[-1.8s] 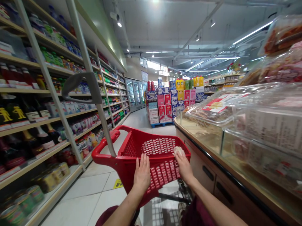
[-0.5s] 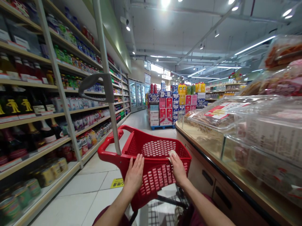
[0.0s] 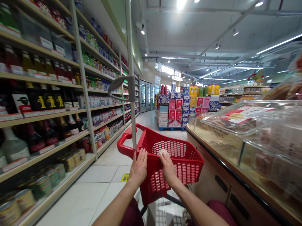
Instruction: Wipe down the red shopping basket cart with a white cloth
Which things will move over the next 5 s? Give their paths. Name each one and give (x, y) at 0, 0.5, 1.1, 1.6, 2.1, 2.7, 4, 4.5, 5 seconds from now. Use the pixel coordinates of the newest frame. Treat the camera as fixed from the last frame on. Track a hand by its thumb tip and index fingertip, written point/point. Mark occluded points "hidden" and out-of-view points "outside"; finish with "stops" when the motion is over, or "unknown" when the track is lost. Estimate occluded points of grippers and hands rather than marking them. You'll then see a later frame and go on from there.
white cloth: (163, 153) (140, 147) (171, 153) (179, 154) (190, 155) (181, 155) (147, 148) (171, 153) (185, 153)
red shopping basket cart: (163, 162) (165, 160) (164, 160) (162, 158) (160, 155) (160, 157) (164, 161) (164, 160) (162, 158)
left hand: (144, 165)/(146, 152) (130, 164)/(133, 149) (147, 165)/(149, 152) (160, 168)/(161, 155) (168, 169)/(169, 157) (162, 169)/(164, 157) (139, 166)/(143, 151) (146, 166)/(149, 152) (160, 168)/(162, 155)
right hand: (167, 165)/(160, 153) (144, 158)/(138, 149) (171, 162)/(163, 153) (184, 164)/(177, 156) (198, 166)/(191, 157) (185, 164)/(178, 155) (155, 161)/(148, 152) (172, 162)/(164, 154) (188, 164)/(180, 155)

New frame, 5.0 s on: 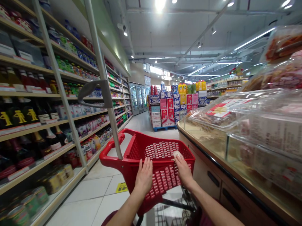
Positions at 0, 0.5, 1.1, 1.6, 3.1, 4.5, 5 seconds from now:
white cloth: (176, 154) (181, 155) (169, 157) (148, 159) (166, 158) (160, 155) (160, 150)
red shopping basket cart: (152, 164) (151, 164) (152, 167) (153, 168) (151, 165) hidden (145, 159)
left hand: (150, 175)/(152, 161) (153, 176)/(156, 162) (138, 178)/(141, 162) (121, 177)/(123, 160) (146, 176)/(149, 162) unknown
right hand: (180, 166)/(171, 158) (187, 167)/(179, 157) (172, 168)/(163, 157) (149, 168)/(142, 158) (177, 166)/(169, 160) (158, 170)/(157, 160) (159, 158)/(154, 150)

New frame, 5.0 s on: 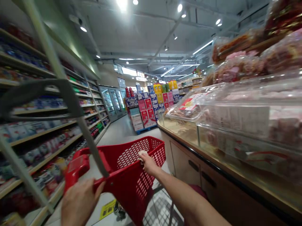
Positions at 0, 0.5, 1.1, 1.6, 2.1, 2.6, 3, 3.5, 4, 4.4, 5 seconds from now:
white cloth: (142, 155) (136, 133) (148, 145) (132, 153) (131, 156) (108, 167) (99, 170) (95, 171) (98, 170) (94, 171) (109, 166)
red shopping basket cart: (125, 171) (121, 164) (113, 182) (123, 180) (124, 181) (121, 175) (122, 176) (126, 175) (129, 177) stops
left hand: (104, 184)/(96, 189) (127, 157)/(125, 160) (142, 162)/(139, 166) (126, 164)/(120, 162) (130, 155)/(130, 147) (111, 167)/(109, 159) (109, 171)/(109, 163) (107, 171)/(111, 160) (104, 171)/(108, 161) (97, 177)/(102, 167) (105, 175)/(109, 165)
right hand: (142, 164)/(136, 157) (144, 143)/(136, 135) (153, 145)/(144, 142) (145, 162)/(133, 157) (136, 164)/(129, 146) (143, 157)/(137, 145) (143, 156)/(138, 145) (146, 156)/(140, 146) (149, 157)/(144, 147) (149, 157)/(144, 148) (151, 157)/(145, 152)

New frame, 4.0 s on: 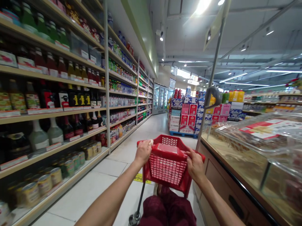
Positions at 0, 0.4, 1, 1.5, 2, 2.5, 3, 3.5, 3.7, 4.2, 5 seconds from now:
white cloth: (150, 143) (148, 143) (157, 145) (151, 143) (165, 143) (178, 145) (173, 144) (176, 147) (198, 152) (193, 150) (186, 150)
left hand: (154, 146)/(156, 141) (150, 147)/(153, 143) (154, 149)/(157, 144) (158, 147)/(161, 143) (170, 148)/(171, 144) (178, 148)/(179, 144) (158, 148)/(160, 145) (162, 151)/(162, 145) (162, 151)/(162, 146) (161, 153)/(160, 146) (169, 156)/(170, 147)
right hand: (189, 157)/(186, 147) (189, 157)/(186, 147) (190, 158)/(186, 151) (190, 158)/(185, 150) (189, 158)/(186, 148) (192, 156)/(190, 146) (174, 152)/(169, 145) (181, 158)/(175, 149) (201, 157)/(192, 152) (203, 151)/(195, 150) (193, 159)/(186, 150)

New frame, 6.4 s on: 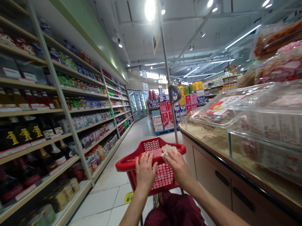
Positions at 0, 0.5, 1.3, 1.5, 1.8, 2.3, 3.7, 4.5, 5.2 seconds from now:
white cloth: (168, 150) (173, 149) (179, 145) (162, 151) (171, 148) (163, 152) (163, 150) (159, 151) (164, 149)
right hand: (177, 158)/(169, 152) (179, 157)/(171, 151) (179, 154)/(172, 148) (171, 158)/(164, 153) (174, 156)/(167, 151) (173, 158)/(165, 153) (171, 157)/(164, 152) (170, 159)/(161, 154) (173, 158)/(164, 152)

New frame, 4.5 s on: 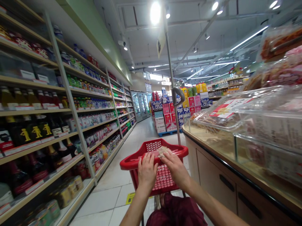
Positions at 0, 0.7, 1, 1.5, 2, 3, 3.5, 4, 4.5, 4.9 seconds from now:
white cloth: (163, 152) (168, 150) (180, 146) (161, 152) (171, 149) (162, 150) (153, 157) (142, 154) (147, 153) (143, 156)
left hand: (155, 163)/(154, 155) (153, 164)/(150, 154) (154, 163)/(151, 154) (154, 164)/(150, 155) (155, 164)/(151, 154) (152, 165)/(149, 154) (153, 160)/(152, 151) (148, 157)/(150, 152) (150, 156)/(153, 152) (146, 156)/(149, 152)
right hand: (174, 161)/(165, 155) (177, 160)/(168, 154) (180, 157)/(172, 150) (172, 161)/(164, 154) (175, 158)/(168, 152) (167, 162)/(160, 151) (169, 154)/(167, 145) (167, 158)/(166, 146) (168, 160)/(166, 148) (167, 160)/(165, 149)

